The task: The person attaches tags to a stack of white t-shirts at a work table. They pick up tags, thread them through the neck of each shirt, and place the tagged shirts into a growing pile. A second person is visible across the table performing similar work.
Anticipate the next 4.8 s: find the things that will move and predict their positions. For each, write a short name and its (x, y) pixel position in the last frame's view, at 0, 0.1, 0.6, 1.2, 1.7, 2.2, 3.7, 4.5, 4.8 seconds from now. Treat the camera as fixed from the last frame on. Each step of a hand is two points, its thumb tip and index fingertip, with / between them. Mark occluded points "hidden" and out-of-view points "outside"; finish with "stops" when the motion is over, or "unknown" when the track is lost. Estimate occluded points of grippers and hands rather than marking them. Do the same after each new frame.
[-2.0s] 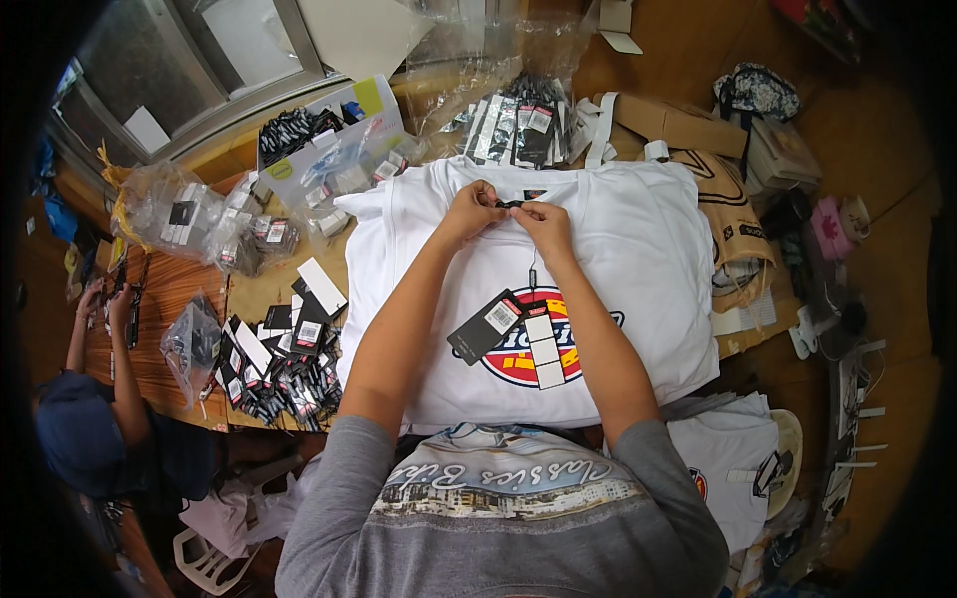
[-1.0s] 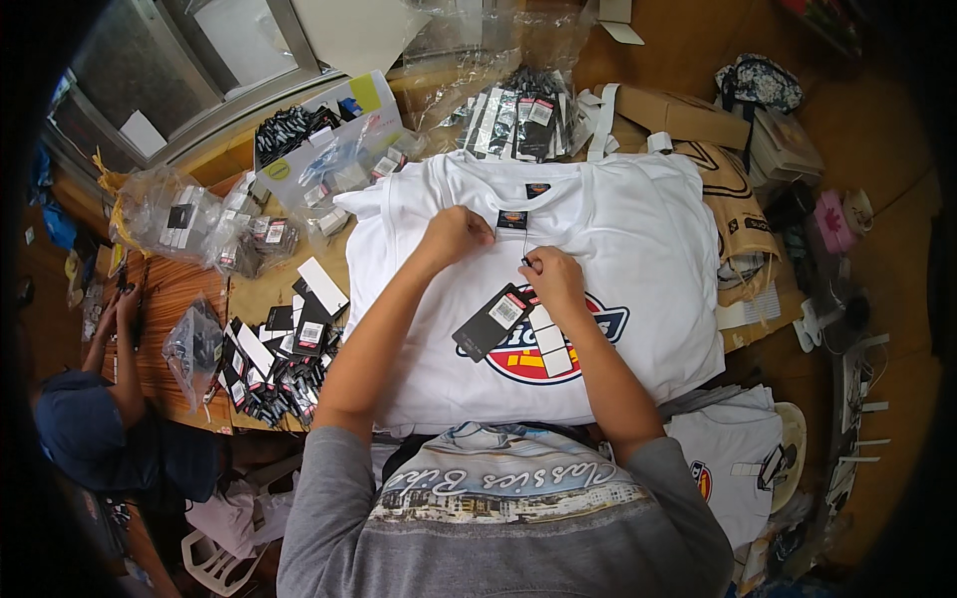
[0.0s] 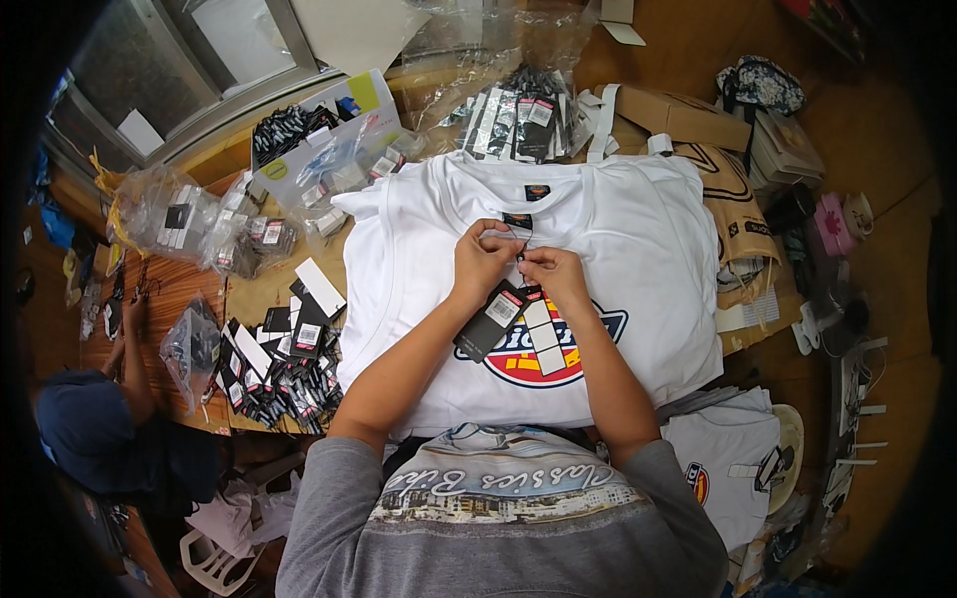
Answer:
white t-shirt with large Dickies logo: (535, 314) (535, 314) (535, 314) (535, 314) (528, 305) (519, 301) (507, 323) (530, 335) (530, 335)
black and white hang tag set on string: (314, 309) (314, 309) (314, 309) (314, 309) hidden hidden (311, 283) (429, 287) (499, 346)
left hand: (516, 244)/(507, 231) (516, 245)/(508, 231) (511, 253)/(510, 251) (510, 266)/(508, 258) (402, 181)/(398, 176) (355, 228)/(356, 204) (334, 312)/(348, 283) (428, 187)/(443, 187) (527, 288)/(540, 289)
right hand: (519, 265)/(519, 257) (520, 265)/(521, 258) (518, 268)/(519, 262) (518, 270)/(518, 265) (669, 162)/(672, 162) (689, 165)/(700, 158) (694, 279)/(685, 266) (484, 273)/(458, 266) (635, 181)/(612, 171)

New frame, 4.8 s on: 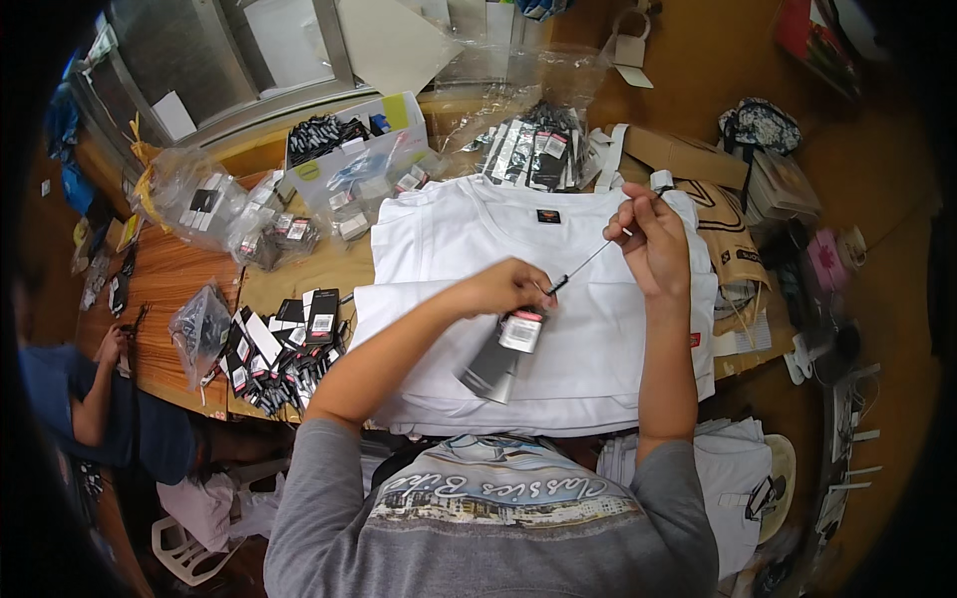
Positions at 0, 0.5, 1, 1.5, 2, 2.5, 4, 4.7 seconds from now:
black and white hang tag set on string: (505, 347) (576, 348) stops
left hand: (534, 297)/(545, 299) (539, 227)/(541, 221) (536, 225)/(531, 222) (537, 226)/(532, 222) (536, 225)/(532, 222) (532, 222)/(529, 219) (532, 233)/(528, 229) (531, 229)/(532, 225)
right hand: (633, 201)/(614, 193) (583, 229)/(586, 231) (570, 218)/(572, 218) (560, 212)/(563, 212) (554, 215)/(556, 218) (546, 227)/(538, 229) (559, 231)/(563, 232) (536, 233)/(538, 240)

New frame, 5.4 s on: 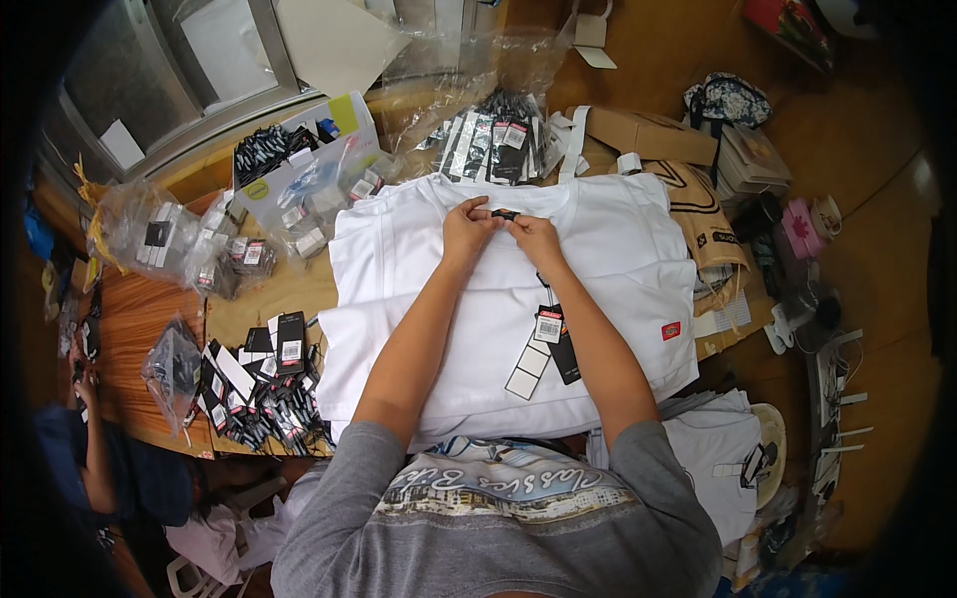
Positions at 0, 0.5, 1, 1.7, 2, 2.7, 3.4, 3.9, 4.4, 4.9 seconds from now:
black and white hang tag set on string: (547, 347) (546, 345) (545, 346) (544, 344) (543, 344) (541, 343) (540, 342) (539, 328) stops
left hand: (497, 220)/(489, 202) (494, 221)/(487, 203) (497, 217)/(493, 199) (489, 226)/(485, 224) (496, 221)/(489, 223) (486, 217)/(483, 219) (498, 220)/(499, 223) (483, 248)/(483, 245) (508, 249)/(507, 242) (510, 253)/(509, 247)
right hand: (507, 224)/(513, 232) (508, 227)/(511, 227) (508, 223)/(511, 222) (509, 222)/(511, 227) (509, 220)/(510, 227) (514, 221)/(512, 225) (517, 221)/(514, 225) (521, 262)/(533, 263) (519, 266)/(521, 258) (518, 272)/(522, 261)

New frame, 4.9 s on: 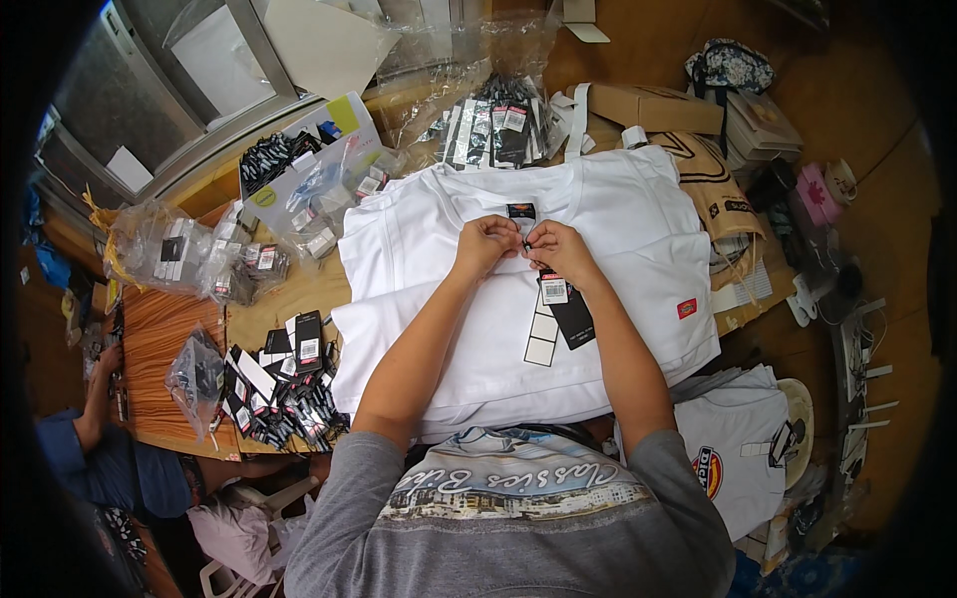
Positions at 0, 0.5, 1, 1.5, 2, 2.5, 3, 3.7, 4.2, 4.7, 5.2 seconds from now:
white t-shirt with black neck label: (519, 230) (519, 230) (519, 230) (519, 230) (520, 246) (514, 257) (515, 335) (515, 396) stops
white t-shirt with black neck label: hidden hidden hidden hidden hidden hidden (508, 228) (516, 221) (515, 274) (528, 278) (518, 294)
left hand: (518, 236)/(517, 231) (518, 238)/(517, 232) (516, 253)/(514, 246) (515, 261)/(513, 252) (377, 211)/(373, 202) (328, 198)/(326, 191) (326, 346)/(336, 326) (418, 215)/(410, 199) (442, 386)/(449, 385) (366, 336)/(376, 326) (421, 349)/(428, 334)
right hand: (528, 255)/(531, 244) (526, 256)/(530, 244) (529, 260)/(531, 239) (527, 259)/(529, 239) (660, 144)/(673, 147) (700, 160)/(708, 153) (763, 243)/(761, 227) (633, 176)/(638, 171) (626, 191)/(617, 184) (660, 212)/(667, 208) (579, 301)/(580, 247)

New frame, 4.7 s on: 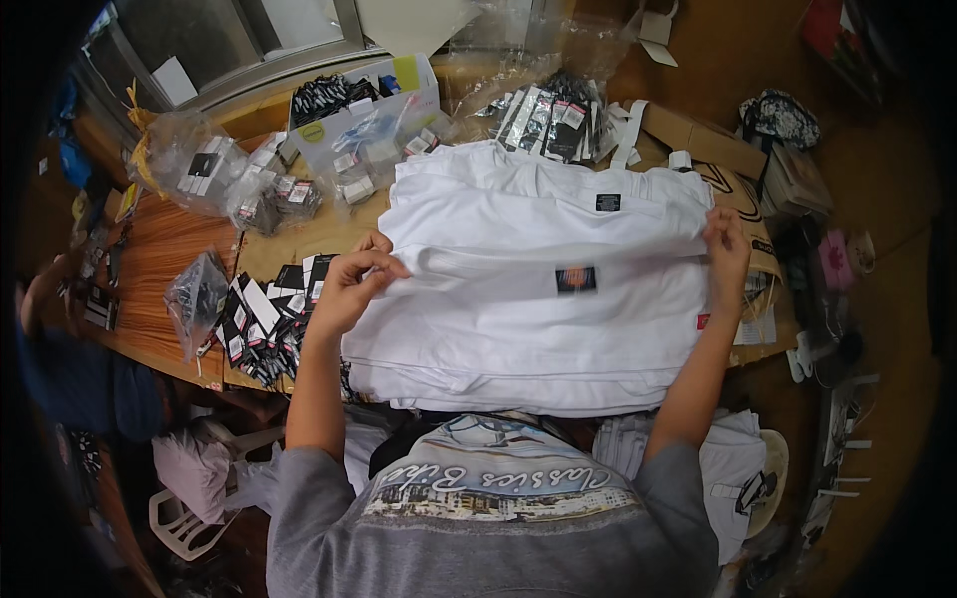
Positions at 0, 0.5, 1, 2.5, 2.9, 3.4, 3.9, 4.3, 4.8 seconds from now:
white t-shirt with black neck label: (553, 269) (538, 284) (543, 293) stops
black and white hang tag set on string: (321, 278) (321, 278) (324, 264) (492, 253) (492, 253) (504, 261) (628, 371) (646, 379) (646, 379)
left hand: (391, 283)/(405, 276) (439, 312)/(450, 298) (336, 274)/(313, 262) (440, 244)/(439, 234) (397, 265)/(397, 256) (427, 256)/(423, 253) (546, 330)/(547, 320) (536, 325)/(530, 319) (539, 326)/(534, 321)
right hand: (694, 233)/(701, 232) (606, 296)/(619, 244) (539, 371)/(523, 328) (537, 335)/(527, 329) (485, 306)/(481, 303) (566, 259)/(559, 261) (633, 299)/(633, 294) (585, 323)/(590, 315) (567, 318)/(572, 304)

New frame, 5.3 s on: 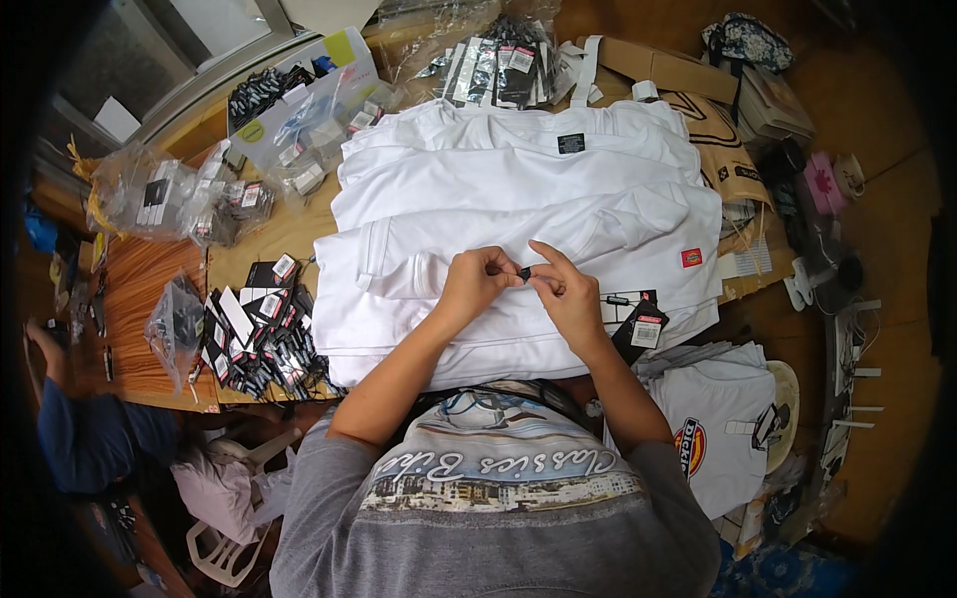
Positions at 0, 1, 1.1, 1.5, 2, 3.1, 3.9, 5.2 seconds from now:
black and white hang tag set on string: (636, 323) (609, 320) (600, 322) (588, 322) (587, 320) (588, 320) (580, 331) (568, 335)
left hand: (515, 277)/(508, 276) (496, 261)/(492, 266) (485, 253)/(483, 257) (482, 244)/(480, 249) (518, 299)/(509, 293) (509, 298)/(504, 288) (525, 284)/(519, 284) (532, 294)/(528, 278)
right hand: (533, 283)/(537, 241) (561, 269)/(560, 247) (585, 278)/(584, 263) (583, 286)/(587, 280) (549, 298)/(549, 285) (542, 286)/(543, 277) (573, 297)/(570, 286) (559, 295)/(558, 288)

